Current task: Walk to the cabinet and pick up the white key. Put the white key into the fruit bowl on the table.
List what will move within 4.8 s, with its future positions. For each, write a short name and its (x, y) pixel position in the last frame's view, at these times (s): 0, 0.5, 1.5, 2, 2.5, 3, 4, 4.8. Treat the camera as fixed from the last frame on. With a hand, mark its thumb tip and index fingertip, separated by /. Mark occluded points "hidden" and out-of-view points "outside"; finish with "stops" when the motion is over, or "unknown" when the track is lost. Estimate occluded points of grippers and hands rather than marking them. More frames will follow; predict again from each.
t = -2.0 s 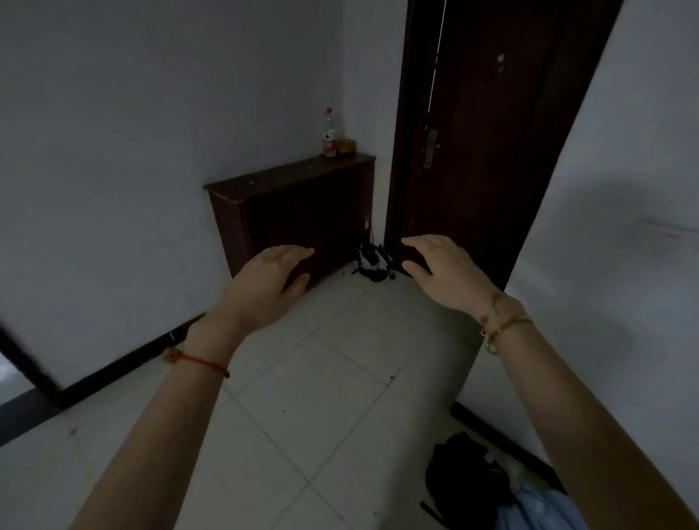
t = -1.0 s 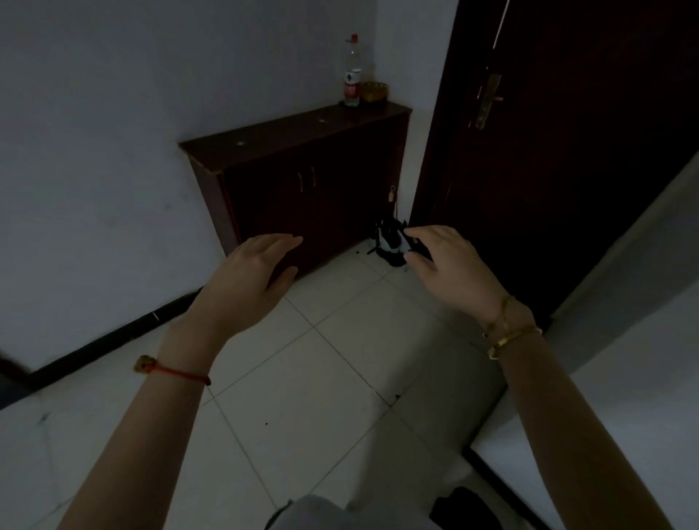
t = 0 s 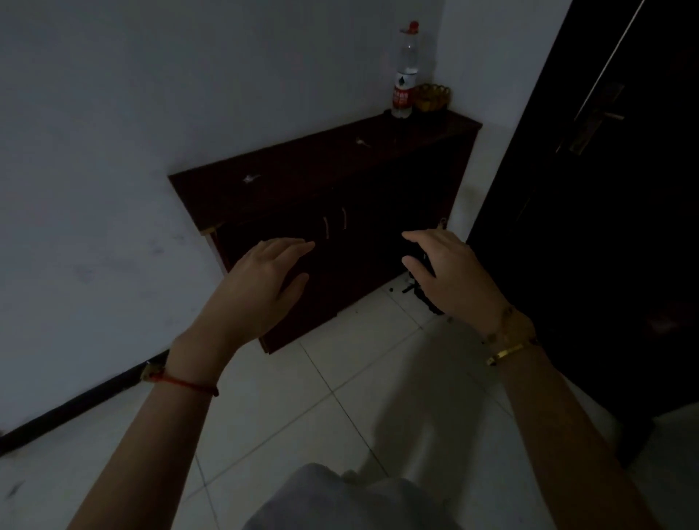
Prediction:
white key: (251, 178) (251, 178) (251, 178) (251, 178) (250, 177) (245, 167) (287, 135) (377, 124)
left hand: (306, 275)/(311, 239) (317, 200)/(320, 179) (276, 149)/(268, 137) (254, 164)/(248, 160) (248, 174)/(243, 172) (250, 171)/(244, 168) (287, 136)/(289, 136) (374, 126)/(377, 124)
right hand: (407, 256)/(408, 234) (384, 190)/(384, 178) (309, 128)/(302, 122) (268, 148)/(263, 146) (253, 174)/(248, 172) (246, 161)/(245, 163) (287, 128)/(287, 129) (383, 116)/(381, 119)

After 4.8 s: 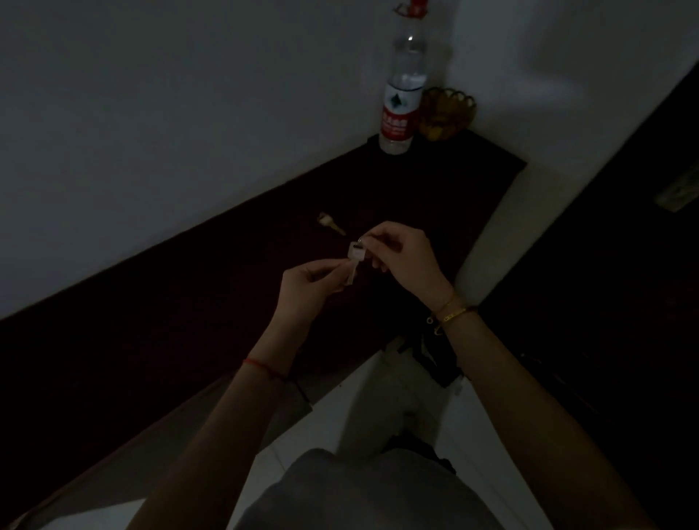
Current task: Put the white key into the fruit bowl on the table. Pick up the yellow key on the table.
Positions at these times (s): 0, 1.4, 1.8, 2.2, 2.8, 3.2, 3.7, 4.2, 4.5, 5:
white key: (355, 258) (466, 133) (453, 110) (438, 120) (430, 137) stops
left hand: (348, 267)/(354, 263) (474, 120)/(477, 118) (463, 101)/(458, 102) (449, 102)/(444, 104) (442, 109)/(440, 107) (452, 104)/(450, 102) (466, 117)/(462, 107) (445, 127)/(438, 116) (412, 157)/(403, 146) (331, 214)/(323, 200)
right hand: (366, 240)/(363, 244) (486, 105)/(482, 110) (466, 82)/(465, 86) (450, 93)/(450, 99) (448, 102)/(448, 108) (479, 95)/(475, 91) (498, 108)/(491, 102) (478, 115)/(469, 106) (443, 138)/(433, 129) (378, 180)/(368, 169)

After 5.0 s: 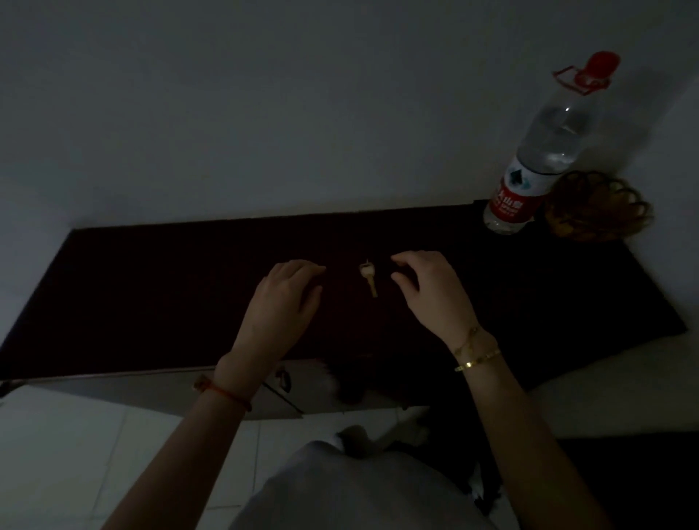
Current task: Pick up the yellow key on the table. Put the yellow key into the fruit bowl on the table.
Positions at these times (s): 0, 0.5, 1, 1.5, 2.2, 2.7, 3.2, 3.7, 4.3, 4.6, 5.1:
yellow key: (369, 276) (369, 276) (361, 282) (363, 277) (361, 256) (378, 257) (448, 269) (574, 269) (642, 249) (636, 207) (608, 204)
left hand: (316, 287)/(321, 268) (303, 292)/(310, 277) (329, 283)/(334, 272) (343, 281)/(344, 269) (359, 268)/(357, 260) (372, 270)/(375, 263) (442, 282)/(445, 274) (564, 276)/(566, 271) (620, 252)/(617, 253) (611, 218)/(605, 217) (594, 209)/(591, 204)
right hand: (395, 273)/(395, 254) (367, 276)/(368, 266) (357, 263)/(365, 263) (359, 257)/(361, 258) (368, 239)/(370, 240) (390, 241)/(391, 240) (467, 257)/(467, 257) (588, 255)/(585, 256) (650, 239)/(643, 237) (637, 200)/(635, 202) (615, 201)/(608, 206)

